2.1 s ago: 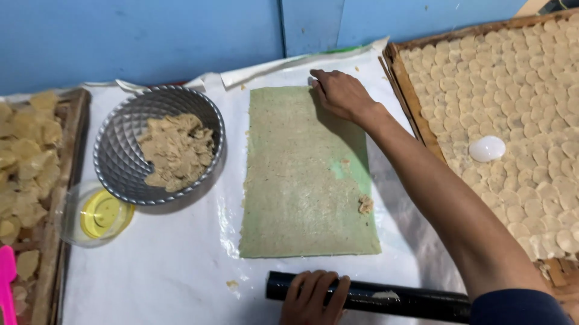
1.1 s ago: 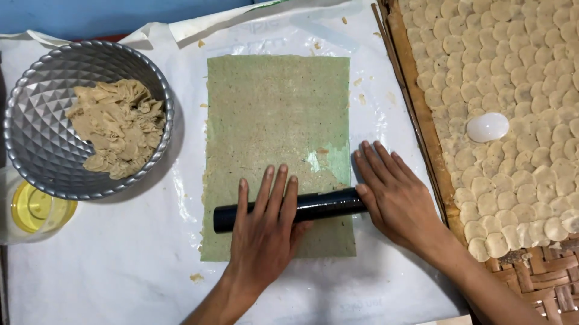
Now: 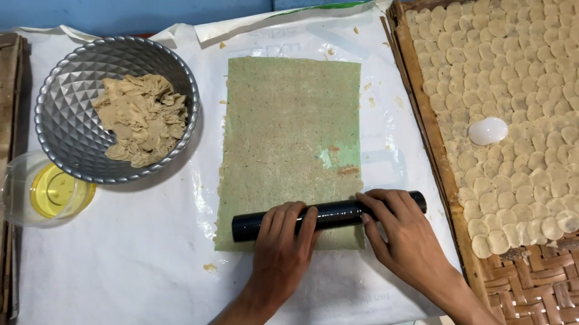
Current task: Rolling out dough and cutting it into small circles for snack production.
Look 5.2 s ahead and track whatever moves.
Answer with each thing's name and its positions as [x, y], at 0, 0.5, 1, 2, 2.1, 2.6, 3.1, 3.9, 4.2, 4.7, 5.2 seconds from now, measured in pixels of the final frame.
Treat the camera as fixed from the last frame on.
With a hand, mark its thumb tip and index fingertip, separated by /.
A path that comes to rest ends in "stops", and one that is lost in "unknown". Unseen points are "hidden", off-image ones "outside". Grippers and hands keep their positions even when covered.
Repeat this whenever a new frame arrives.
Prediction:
black rolling pin: [329, 215] [323, 200] [319, 192] [334, 241] [332, 235] [322, 226] [330, 211] [323, 218] [316, 219] [326, 220] [341, 253]
left hand: [318, 230]/[314, 208] [318, 207]/[306, 181] [324, 198]/[299, 160] [327, 255]/[322, 225] [325, 248]/[321, 219] [301, 245]/[317, 241] [317, 251]/[305, 222] [319, 239]/[314, 203] [318, 237]/[321, 202] [336, 263]/[321, 216] [319, 273]/[320, 241]
right hand: [366, 219]/[359, 196] [375, 193]/[380, 171] [359, 182]/[371, 142] [377, 243]/[378, 218] [382, 229]/[382, 204] [368, 226]/[368, 191] [362, 222]/[365, 200] [399, 211]/[394, 193] [353, 183]/[359, 159] [358, 209]/[366, 167] [416, 256]/[396, 220]

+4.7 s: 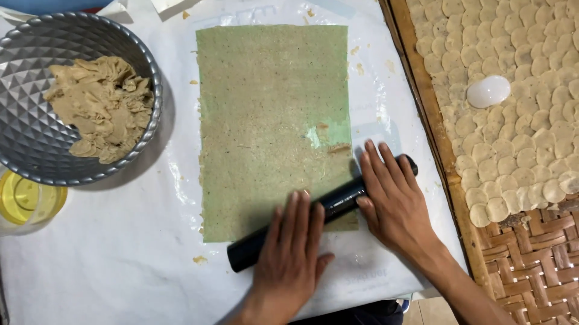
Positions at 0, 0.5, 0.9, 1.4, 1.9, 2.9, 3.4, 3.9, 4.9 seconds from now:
black rolling pin: [323, 210] [341, 246] [317, 226] [348, 255] [335, 210] [249, 207] [262, 204] [275, 205] [296, 190]
left hand: [336, 253]/[318, 207] [319, 266]/[318, 234] [305, 253]/[293, 221] [341, 290]/[322, 253] [318, 280]/[299, 251] [268, 272]/[251, 244] [276, 267]/[256, 242] [286, 267]/[264, 242] [281, 258]/[266, 223]
right hand: [357, 198]/[364, 152] [421, 247]/[397, 208] [283, 207]/[282, 159] [358, 277]/[362, 234] [380, 250]/[371, 218] [363, 171]/[362, 162] [345, 156]/[343, 146] [347, 147]/[346, 144] [347, 160]/[345, 143]

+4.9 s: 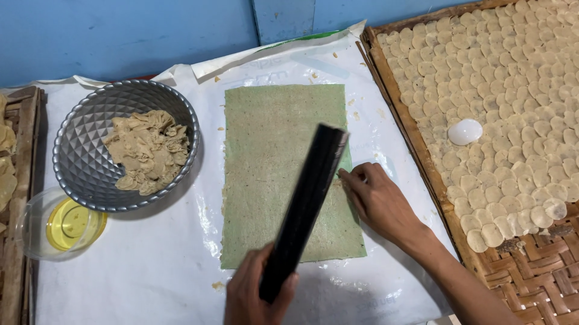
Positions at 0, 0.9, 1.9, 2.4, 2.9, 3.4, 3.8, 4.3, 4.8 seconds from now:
black rolling pin: [302, 215] [307, 203] [303, 173] [287, 172] [307, 213] [299, 173] [304, 192] [301, 179] [307, 206]
left hand: [292, 277]/[277, 246] [280, 230]/[278, 200] [294, 158]/[274, 136] [286, 187]/[274, 162] [306, 224]/[305, 199] [312, 147]/[289, 120] [319, 196]/[298, 164] [316, 167]/[289, 140] [321, 240]/[306, 198]
right hand: [345, 188]/[341, 174] [390, 202]/[388, 192] [340, 134]/[345, 112] [400, 126]/[382, 110] [377, 188]/[378, 169] [343, 137]/[349, 112] [354, 187]/[363, 149] [346, 157]/[352, 127] [362, 228]/[372, 189]

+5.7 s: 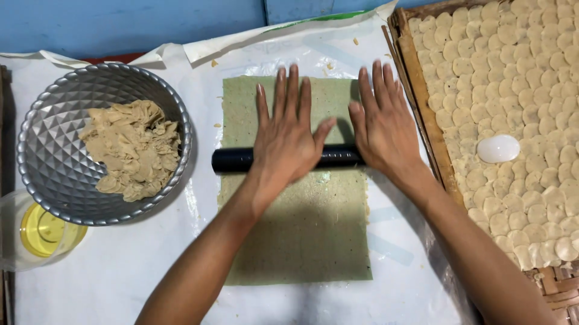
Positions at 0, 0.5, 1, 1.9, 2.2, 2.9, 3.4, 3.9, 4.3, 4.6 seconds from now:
black rolling pin: [309, 157] [314, 206] [309, 168] [321, 197] [323, 187] [317, 132] [326, 170] [318, 144] [318, 170] [331, 189]
left hand: [331, 117]/[304, 80] [317, 229]/[320, 192] [337, 161]/[307, 120] [337, 236]/[319, 189] [339, 224]/[319, 177] [336, 98]/[300, 70] [350, 200]/[322, 153] [324, 152]/[301, 121] [333, 184]/[301, 147] [358, 240]/[316, 183]
right hand: [352, 104]/[367, 68] [365, 222]/[378, 178] [348, 154]/[362, 114] [361, 223]/[381, 177] [352, 213]/[371, 168] [346, 93]/[357, 59] [365, 184]/[378, 143] [313, 98]/[321, 69] [307, 126]/[308, 91] [343, 166]/[339, 128]

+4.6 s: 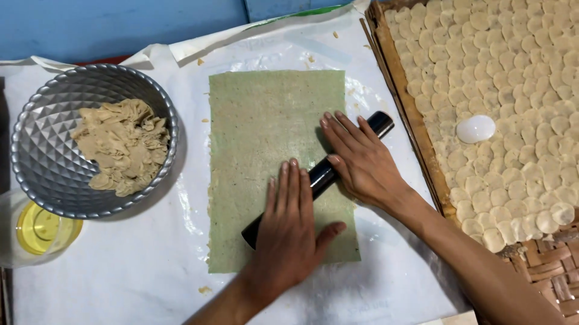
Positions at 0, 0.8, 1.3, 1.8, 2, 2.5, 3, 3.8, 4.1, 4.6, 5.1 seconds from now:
black rolling pin: [318, 180] [281, 186] [230, 219] [217, 228] [216, 231] [210, 233] [211, 231] [219, 228] [221, 225] stops
left hand: [343, 223]/[303, 174] [283, 236]/[272, 199] [248, 277]/[234, 245] [246, 287]/[228, 255] [248, 287]/[229, 256] [245, 287]/[226, 257] [247, 286]/[226, 257] [249, 285]/[226, 252] [251, 283]/[231, 251] stops
right hand: [328, 157]/[323, 123] [379, 196]/[368, 163] [385, 179]/[368, 147] [376, 194]/[365, 166] [382, 196]/[370, 166] [397, 217]/[377, 182] [375, 230]/[366, 199] [341, 176]/[343, 173] [329, 164]/[326, 158] [320, 169]/[327, 161] [323, 164]/[329, 164]

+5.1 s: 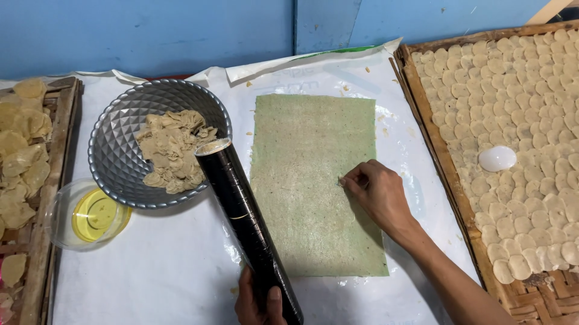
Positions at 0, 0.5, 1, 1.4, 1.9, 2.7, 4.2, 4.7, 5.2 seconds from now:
black rolling pin: [251, 235] [288, 209] [329, 179] [331, 173] [332, 180] [337, 213] [315, 188] [323, 180] [349, 187]
green plastic sheet with flattened dough: [314, 183] [314, 183] [314, 183] [314, 183] [314, 183] [314, 183] [329, 203] [334, 201] [334, 201]
left hand: [275, 290]/[254, 258] [303, 276]/[266, 232] [308, 194]/[312, 169] [323, 187]/[313, 155] [331, 201]/[314, 158] [337, 241]/[316, 199] [305, 210]/[297, 186] [319, 202]/[308, 175] [331, 236]/[315, 208]
right hand: [345, 184]/[350, 184] [341, 187]/[342, 183] [361, 195]/[362, 192] [344, 150]/[349, 126] [349, 170]/[355, 138] [357, 232]/[366, 191] [337, 303]/[324, 282] [341, 231]/[344, 197] [323, 160]/[320, 125]

